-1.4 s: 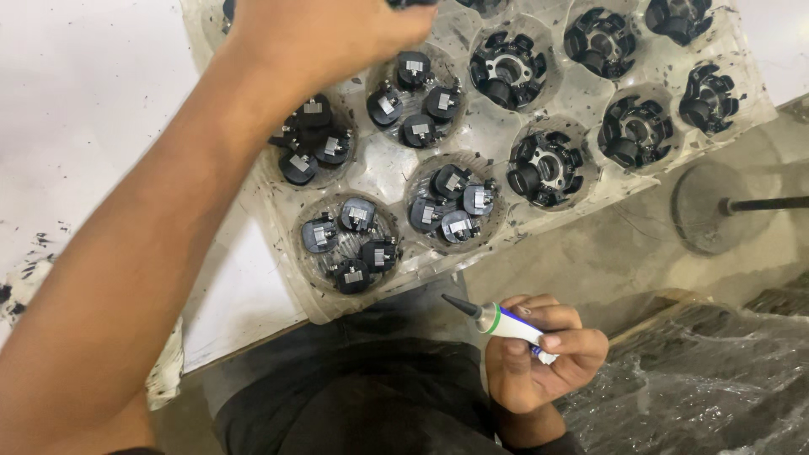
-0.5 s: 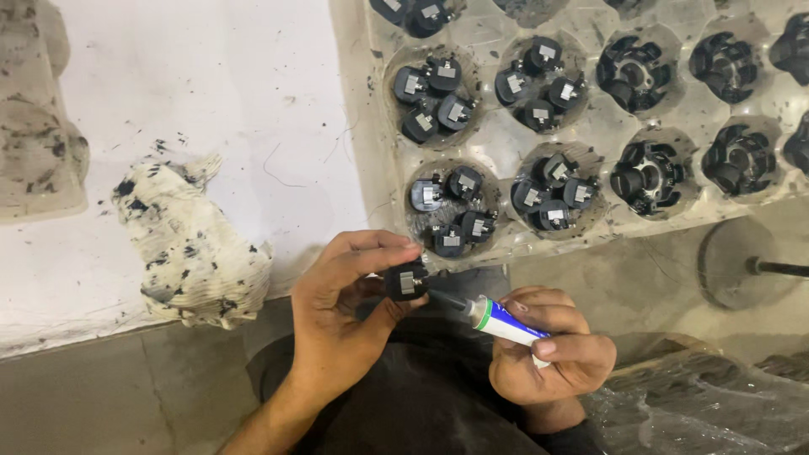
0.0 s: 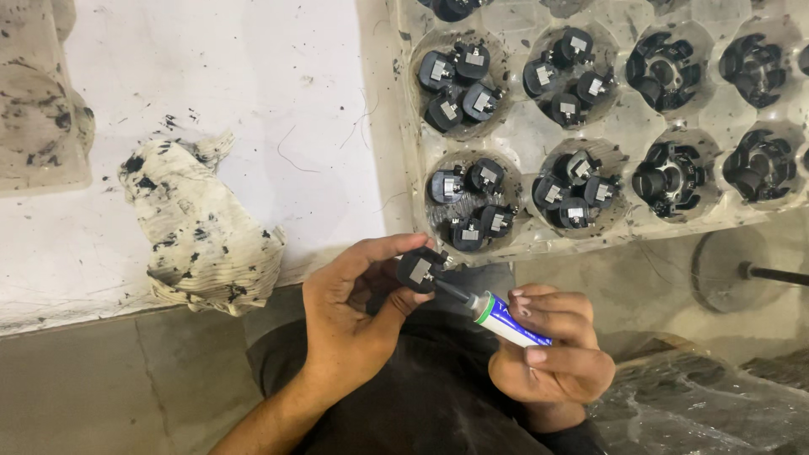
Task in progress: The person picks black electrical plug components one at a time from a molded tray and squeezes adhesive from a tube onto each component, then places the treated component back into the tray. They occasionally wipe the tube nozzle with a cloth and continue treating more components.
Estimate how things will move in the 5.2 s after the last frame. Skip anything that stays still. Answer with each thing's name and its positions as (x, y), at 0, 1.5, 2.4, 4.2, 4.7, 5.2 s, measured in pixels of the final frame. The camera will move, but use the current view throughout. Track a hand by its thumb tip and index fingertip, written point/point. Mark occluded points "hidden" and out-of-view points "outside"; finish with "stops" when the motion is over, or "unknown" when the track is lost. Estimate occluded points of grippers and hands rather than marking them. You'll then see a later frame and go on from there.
white and blue adhesive tube: (503, 321) (521, 326) (577, 334) (565, 321) (542, 307) (502, 316)
black plug component: (420, 269) (445, 298) (423, 257) hidden hidden hidden
black plug component: hidden hidden hidden hidden (376, 213) (416, 274)
left hand: (419, 287)/(418, 241) (440, 322)/(444, 271) (436, 277)/(425, 221) unknown
right hand: (504, 321)/(541, 342) (523, 321)/(570, 348) (571, 342)/(617, 353) (568, 331)/(600, 336) (539, 318)/(583, 327) (501, 317)/(545, 337)

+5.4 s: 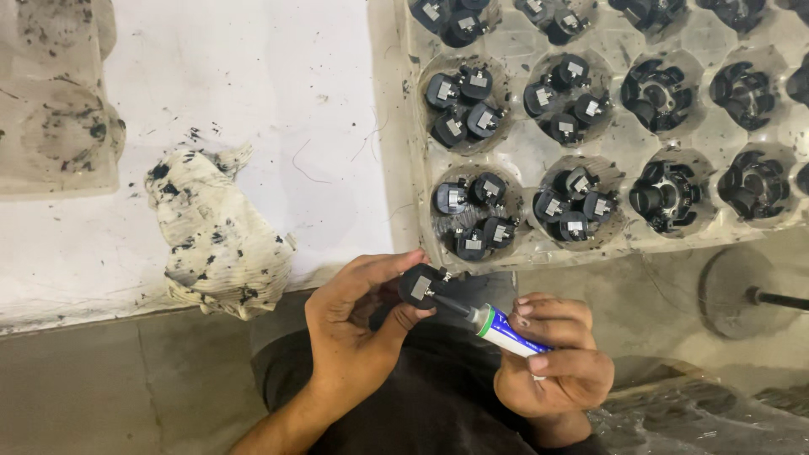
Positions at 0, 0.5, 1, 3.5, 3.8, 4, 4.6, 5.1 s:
white and blue adhesive tube: (503, 332) (505, 331) (507, 329) (582, 317) (603, 288) (631, 282) (682, 294) (666, 350)
molded tray full of black components: (638, 95) (638, 95) (638, 95) (638, 95) (638, 95) (638, 95) (631, 125) (641, 134)
right hand: (499, 328)/(543, 352) (522, 330)/(540, 350) (521, 333)/(536, 353) (584, 324)/(620, 342) (600, 296)/(633, 318) (629, 287)/(650, 315) (685, 299)/(694, 324) (668, 353)/(680, 376)

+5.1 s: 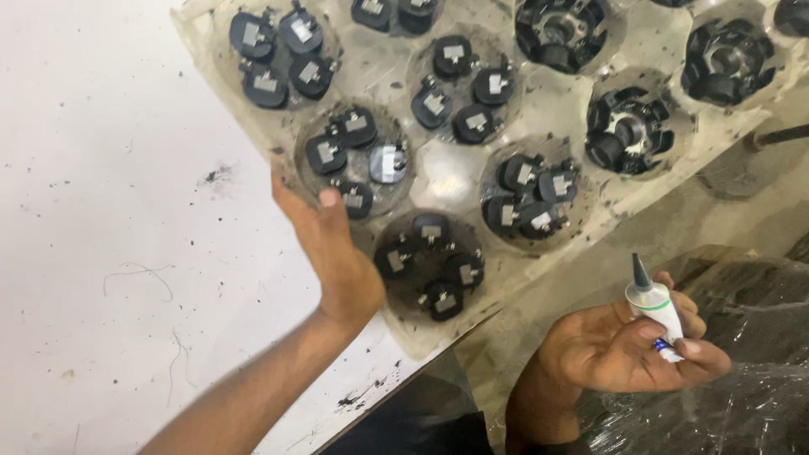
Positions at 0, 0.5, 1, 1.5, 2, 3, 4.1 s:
white and blue adhesive tube: (656, 312) (533, 366) outside outside outside outside outside
molded tray full of black components: (531, 70) (594, 68) outside stops
stained white cloth: (82, 453) (82, 453) (82, 453) (82, 453) (82, 453) outside outside
left hand: (332, 195)/(290, 153) (430, 85)/(362, 59) outside outside outside outside outside
right hand: (658, 318)/(683, 334) (530, 380)/(564, 392) outside outside outside outside outside

